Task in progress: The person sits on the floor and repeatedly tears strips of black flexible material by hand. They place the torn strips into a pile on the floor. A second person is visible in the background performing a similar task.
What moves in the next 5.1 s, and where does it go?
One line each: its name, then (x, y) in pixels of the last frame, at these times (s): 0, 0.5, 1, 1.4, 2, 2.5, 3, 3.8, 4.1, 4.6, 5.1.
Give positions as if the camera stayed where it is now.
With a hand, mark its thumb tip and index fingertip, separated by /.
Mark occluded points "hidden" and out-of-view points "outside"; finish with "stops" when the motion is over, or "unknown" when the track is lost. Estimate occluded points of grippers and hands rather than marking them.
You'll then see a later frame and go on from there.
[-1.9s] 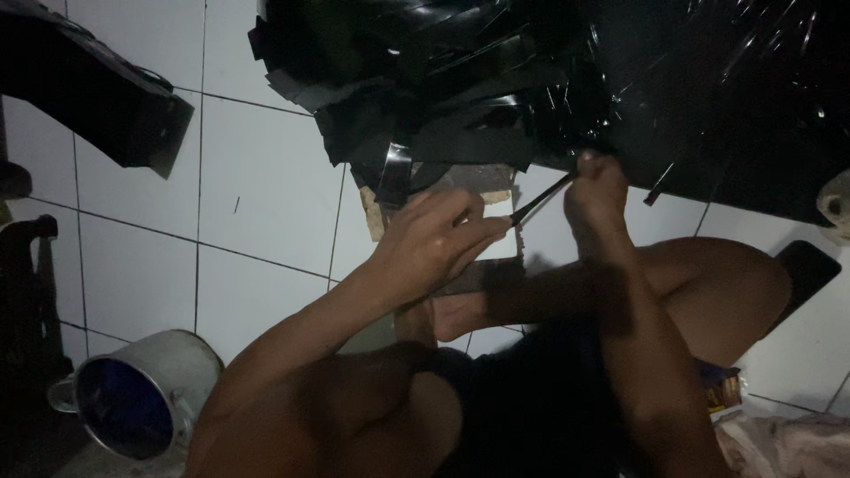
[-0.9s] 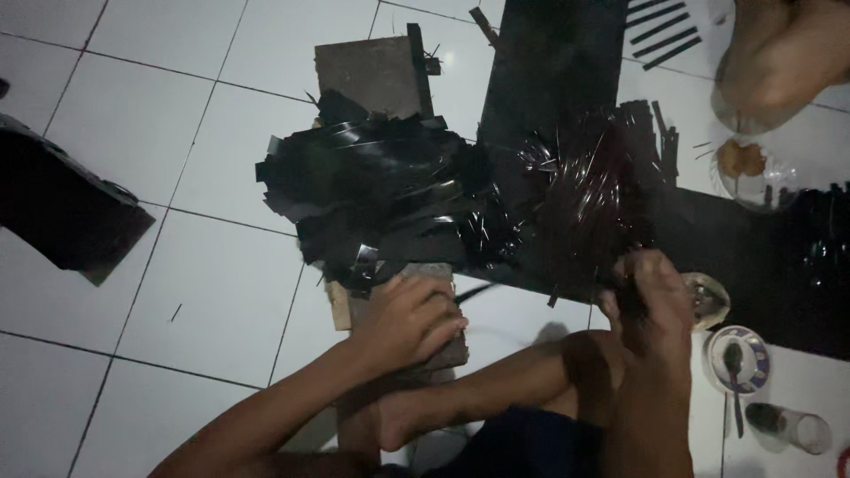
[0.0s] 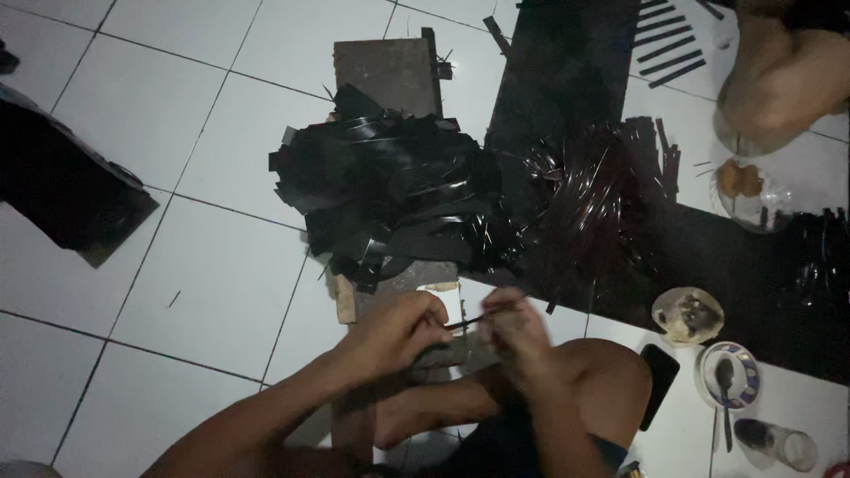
black flexible strip: (467, 321) (473, 306) (488, 305) (477, 308) (483, 310) (518, 240) hidden hidden hidden hidden hidden
black flexible strip: hidden hidden hidden hidden hidden hidden hidden hidden (429, 334) (382, 342) (388, 346)
left hand: (445, 339)/(441, 327) (422, 342)/(427, 326) (448, 343)/(453, 327) (445, 344)/(447, 326) (443, 391)/(457, 324) (435, 352)/(442, 331) (398, 221)/(383, 182) (366, 203)/(378, 177) (403, 356)/(415, 322) (444, 394)/(435, 322) (428, 361)/(439, 333)
right hand: (498, 317)/(493, 304) (470, 300)/(462, 310) (482, 297)/(474, 312) (464, 313)/(461, 321) (467, 310)/(462, 330) (512, 240)/(524, 226) (497, 261)/(504, 252) (499, 343)/(488, 331) (484, 331)/(483, 318) (451, 336)/(449, 323) (480, 354)/(455, 329)

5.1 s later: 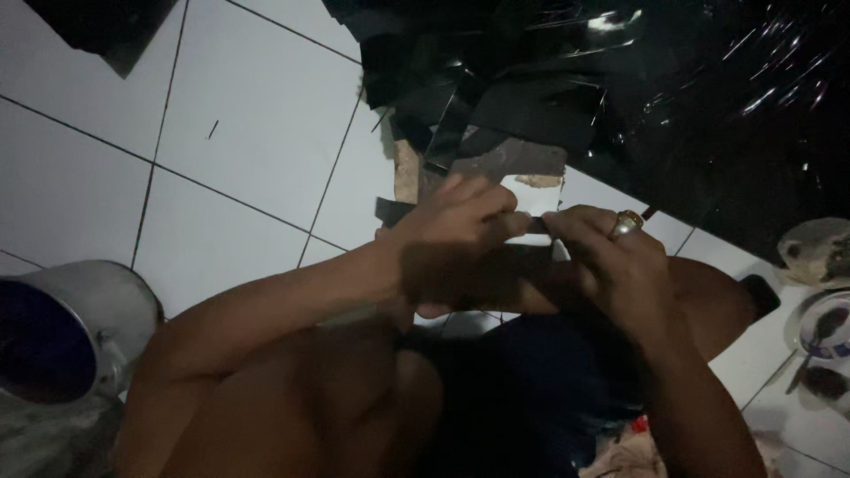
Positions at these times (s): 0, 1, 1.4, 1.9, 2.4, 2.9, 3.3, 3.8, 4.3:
black flexible strip: (458, 219) (465, 224) (472, 231) (526, 230) (533, 223) (534, 220) (538, 216) stops
left hand: (506, 249)/(529, 219) (517, 281)/(531, 233) (503, 292)/(510, 242) (512, 289)/(531, 232) (497, 248)/(529, 228) (506, 231)/(531, 221) (510, 226)/(532, 220) (515, 223)/(543, 222) (522, 234)/(539, 224)
right hand: (570, 250)/(549, 215) (570, 210)/(563, 220) (569, 211)/(561, 221) (574, 195)/(558, 212) (575, 183)/(565, 198) (576, 175)/(565, 189) (573, 168)/(565, 181) (575, 169)/(569, 181) (571, 176)/(564, 187)

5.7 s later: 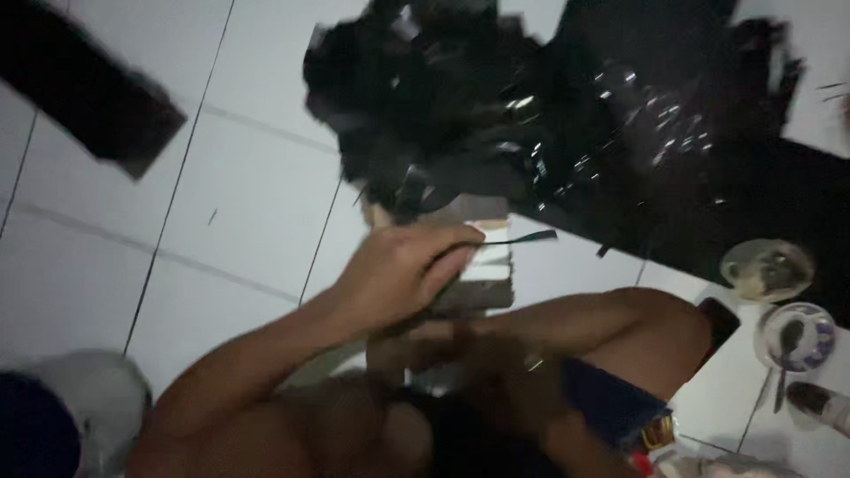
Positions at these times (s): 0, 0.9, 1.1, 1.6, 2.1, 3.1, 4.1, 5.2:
black flexible strip: (498, 242) (386, 272) (389, 272) (387, 272) (386, 297) (424, 285) (485, 278) (490, 271)
left hand: (464, 259)/(473, 236) (475, 294)/(483, 263) (467, 288)/(476, 276) (464, 302)/(480, 274) (470, 307)/(483, 279) (455, 322)/(469, 282) (458, 304)/(477, 283) (474, 295)/(479, 281)
right hand: (533, 299)/(543, 288) (501, 285)/(495, 263) (515, 290)/(498, 268) (512, 304)/(495, 272) (513, 264)/(507, 272) (514, 249)/(508, 262) (516, 232)/(515, 248) (522, 224)/(522, 230)

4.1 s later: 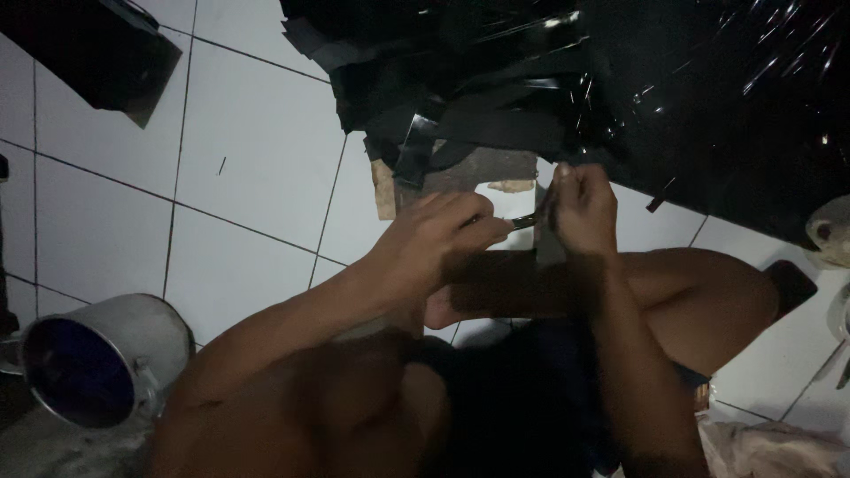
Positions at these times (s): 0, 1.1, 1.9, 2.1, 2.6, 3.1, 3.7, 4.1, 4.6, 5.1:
black flexible strip: (521, 222) (528, 213) (538, 198) (543, 196) (567, 199) hidden hidden hidden hidden hidden
black flexible strip: hidden hidden hidden hidden hidden hidden hidden outside (484, 226) (450, 238)
left hand: (486, 254)/(508, 230) (505, 244)/(510, 228) (513, 237)/(525, 220) (515, 238)/(531, 222) (503, 247)/(529, 212) (433, 347)/(461, 324) (440, 265)/(428, 251) (440, 255)/(443, 221) (461, 256)/(478, 221) (467, 241)/(485, 223)
right hand: (561, 166)/(559, 185) (569, 155)/(569, 163) (579, 146)/(578, 154) (582, 150)/(579, 160) (794, 106)/(790, 117) (656, 89)/(664, 77) (548, 17)/outside (545, 23)/outside (512, 253)/(492, 230) (523, 251)/(519, 220)

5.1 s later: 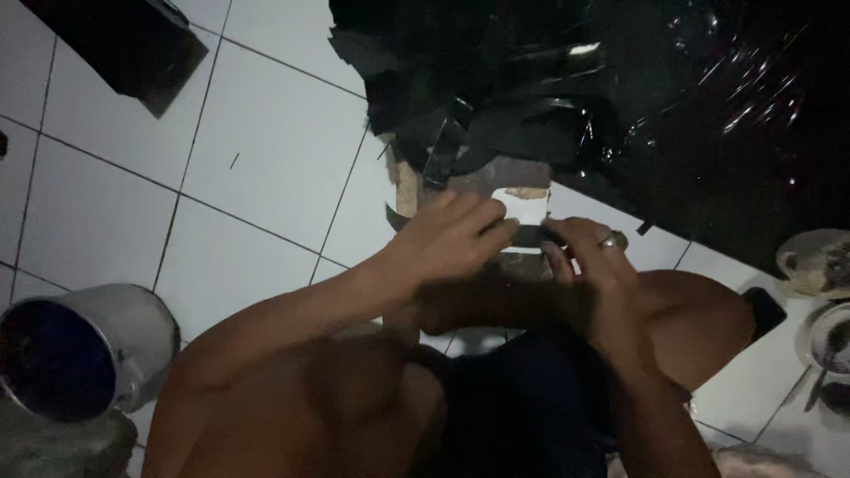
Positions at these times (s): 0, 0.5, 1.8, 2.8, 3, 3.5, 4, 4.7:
black flexible strip: (478, 234) (478, 242) (461, 247) (471, 245) (489, 246) (535, 242) (541, 241) (550, 235)
left hand: (494, 239)/(513, 222) (510, 256)/(520, 233) (518, 272)/(526, 253) (503, 261)/(518, 251) (500, 260)/(519, 247) (503, 260)/(526, 242) (509, 254)/(526, 243) (506, 252)/(529, 245)
right hand: (548, 250)/(548, 220) (553, 254)/(545, 230) (559, 233)/(553, 244) (569, 223)/(558, 239) (571, 221)/(559, 232) (576, 205)/(567, 222) (581, 205)/(571, 219) (582, 206)/(575, 219)

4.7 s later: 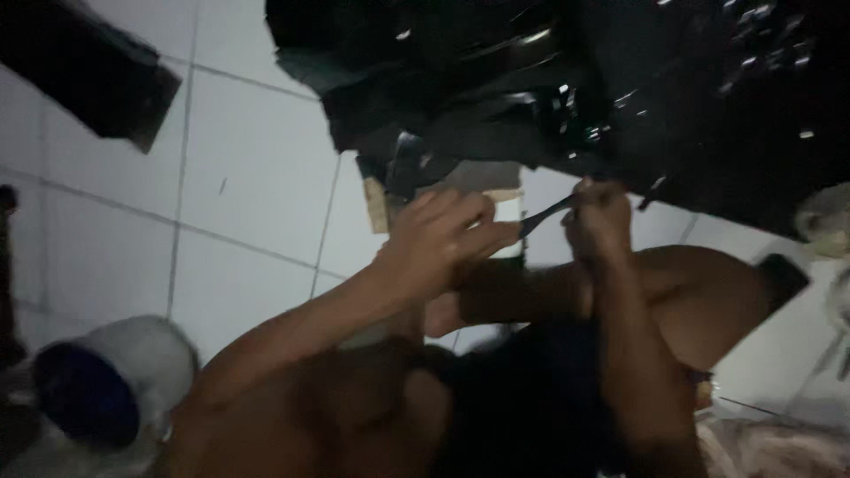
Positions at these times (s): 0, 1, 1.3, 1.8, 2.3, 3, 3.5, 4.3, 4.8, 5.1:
black flexible strip: (545, 215) (531, 191) (524, 179) (452, 227) (420, 221) (398, 229) (394, 231) (399, 246) (403, 250) (408, 248)
left hand: (489, 243)/(512, 232) (580, 221)/(603, 220) (505, 222)/(523, 180) (446, 242)/(469, 209) (438, 242)/(452, 224) (492, 257)/(502, 229) (491, 281)/(497, 246) (503, 285)/(513, 244) (505, 258)/(518, 235) (477, 271)/(494, 246)
right hand: (584, 178)/(578, 192) (721, 236)/(733, 246) (556, 297)/(566, 290) (521, 239)/(521, 211) (535, 262)/(522, 232) (525, 251)/(518, 226) (546, 262)/(520, 238) (543, 225)/(543, 230) (545, 218)/(538, 229) (540, 215)/(535, 229)

